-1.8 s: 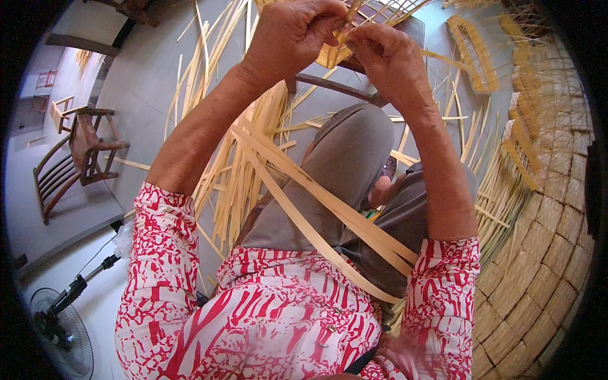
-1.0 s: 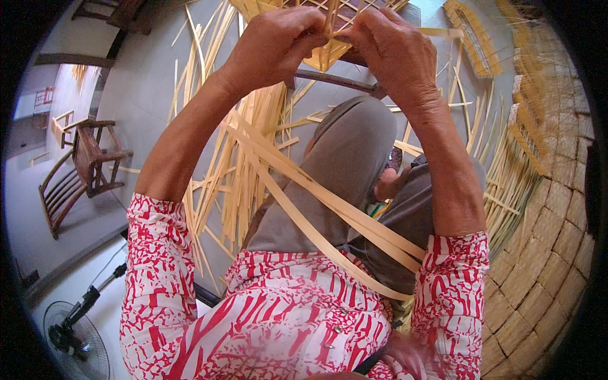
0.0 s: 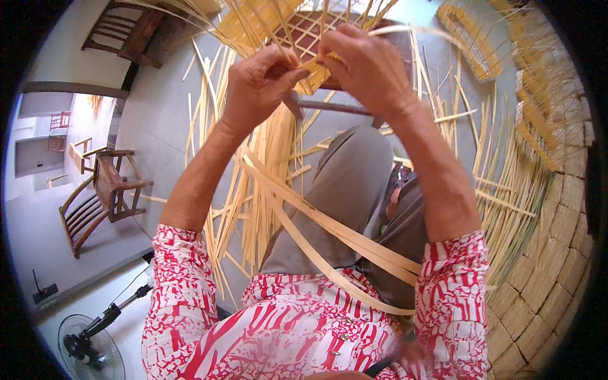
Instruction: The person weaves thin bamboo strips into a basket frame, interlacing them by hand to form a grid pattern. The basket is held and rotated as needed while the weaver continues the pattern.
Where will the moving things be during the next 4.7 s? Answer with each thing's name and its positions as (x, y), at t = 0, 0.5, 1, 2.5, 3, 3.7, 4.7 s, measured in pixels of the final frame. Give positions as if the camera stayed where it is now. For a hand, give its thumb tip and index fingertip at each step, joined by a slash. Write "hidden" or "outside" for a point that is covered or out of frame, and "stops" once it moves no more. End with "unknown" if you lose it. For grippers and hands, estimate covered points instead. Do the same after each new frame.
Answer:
unfinished yellow bamboo basket: (306, 28) (315, 1) outside (314, 14) (318, 25) (319, 10) (316, 6)
thin bamboo weaving strip: (404, 28) (399, 33) (406, 115) (369, 32) (378, 38) (385, 28) (405, 39)
left hand: (304, 73)/(294, 69) (293, 72)/(285, 68) (311, 61)/(298, 59) (271, 69)/(268, 67) (250, 71)/(243, 60) (273, 54)/(268, 59) (321, 71)/(325, 59)
right hand: (325, 56)/(328, 49) (383, 28)/(373, 22) (306, 33)/(300, 35) (341, 59)/(349, 35) (384, 39)/(383, 38) (372, 26)/(370, 28) (379, 29)/(380, 30)

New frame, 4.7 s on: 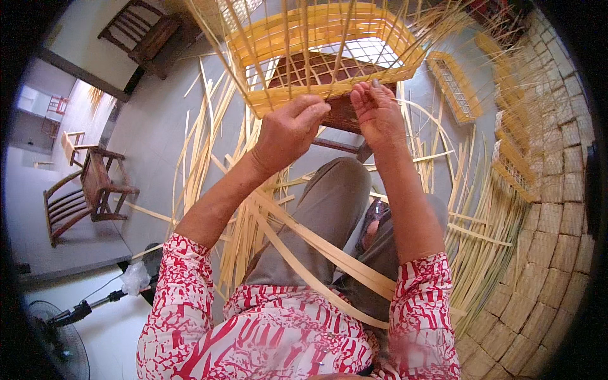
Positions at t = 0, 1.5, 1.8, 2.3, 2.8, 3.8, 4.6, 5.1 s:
unfinished yellow bamboo basket: (325, 57) (325, 47) (324, 46) (320, 45) (325, 55) (311, 69) (304, 60) (312, 61)
thin bamboo weaving strip: (394, 95) (395, 108) (367, 89) (365, 89) (383, 89) (422, 118) (395, 188) (394, 93)
left hand: (320, 117)/(326, 108) (333, 74)/(330, 73) (325, 69)/(324, 66) (332, 71)/(332, 67) (314, 81)/(310, 75) (328, 94)/(325, 90) (332, 96)/(330, 93) (331, 94)/(334, 83)
right hand: (373, 83)/(374, 83) (372, 83)/(361, 78) (380, 87)/(370, 76) (376, 92)/(372, 85) (373, 85)/(364, 85) (380, 98)/(380, 91) (366, 89)/(354, 91) (341, 111)/(348, 97)

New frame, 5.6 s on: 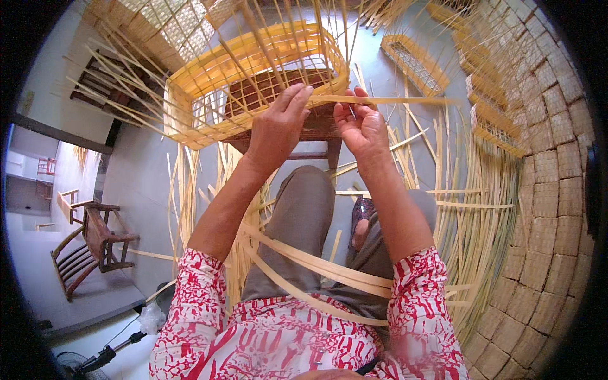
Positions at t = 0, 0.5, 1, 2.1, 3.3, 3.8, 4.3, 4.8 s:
unfinished yellow bamboo basket: (257, 84) (253, 83) (251, 81) (253, 71) (269, 87) (270, 95) (281, 111) (291, 130)
thin bamboo weaving strip: (380, 100) (382, 150) (374, 182) (389, 103) (413, 156) (406, 152) (390, 122) (356, 107)
left hand: (305, 110)/(305, 100) (308, 103)/(308, 97) (310, 102)/(307, 100) (302, 87)/(303, 85) (279, 112)/(267, 92) (301, 120)/(302, 112) (291, 142)/(293, 133) (284, 154)/(284, 139)
right hand: (355, 101)/(355, 89) (327, 76)/(321, 71) (354, 69)/(341, 76) (360, 75)/(364, 71) (338, 109)/(331, 106) (320, 122)/(317, 117) (310, 130)/(322, 127) (301, 149)/(316, 141)

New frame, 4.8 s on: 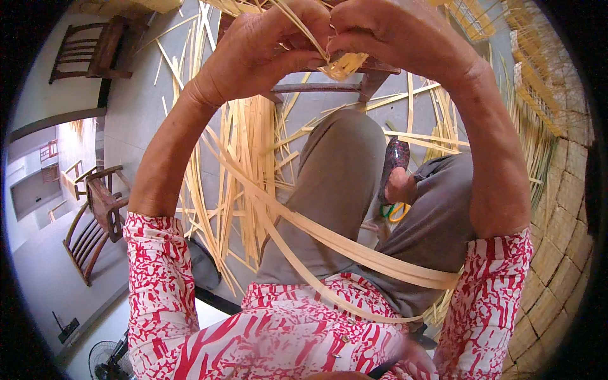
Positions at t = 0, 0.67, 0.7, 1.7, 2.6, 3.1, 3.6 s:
unfinished yellow bamboo basket: (323, 19) outside outside outside outside outside outside
thin bamboo weaving strip: (416, 4) outside outside (428, 107) (401, 50) (416, 19) outside
left hand: (311, 56)/(310, 32) (282, 21)/(283, 18) (283, 20)/(284, 18) (298, 12)/(291, 8) (304, 12)/(296, 13) (299, 6)/(292, 6) outside
right hand: (340, 43)/(362, 36) outside outside outside outside outside outside

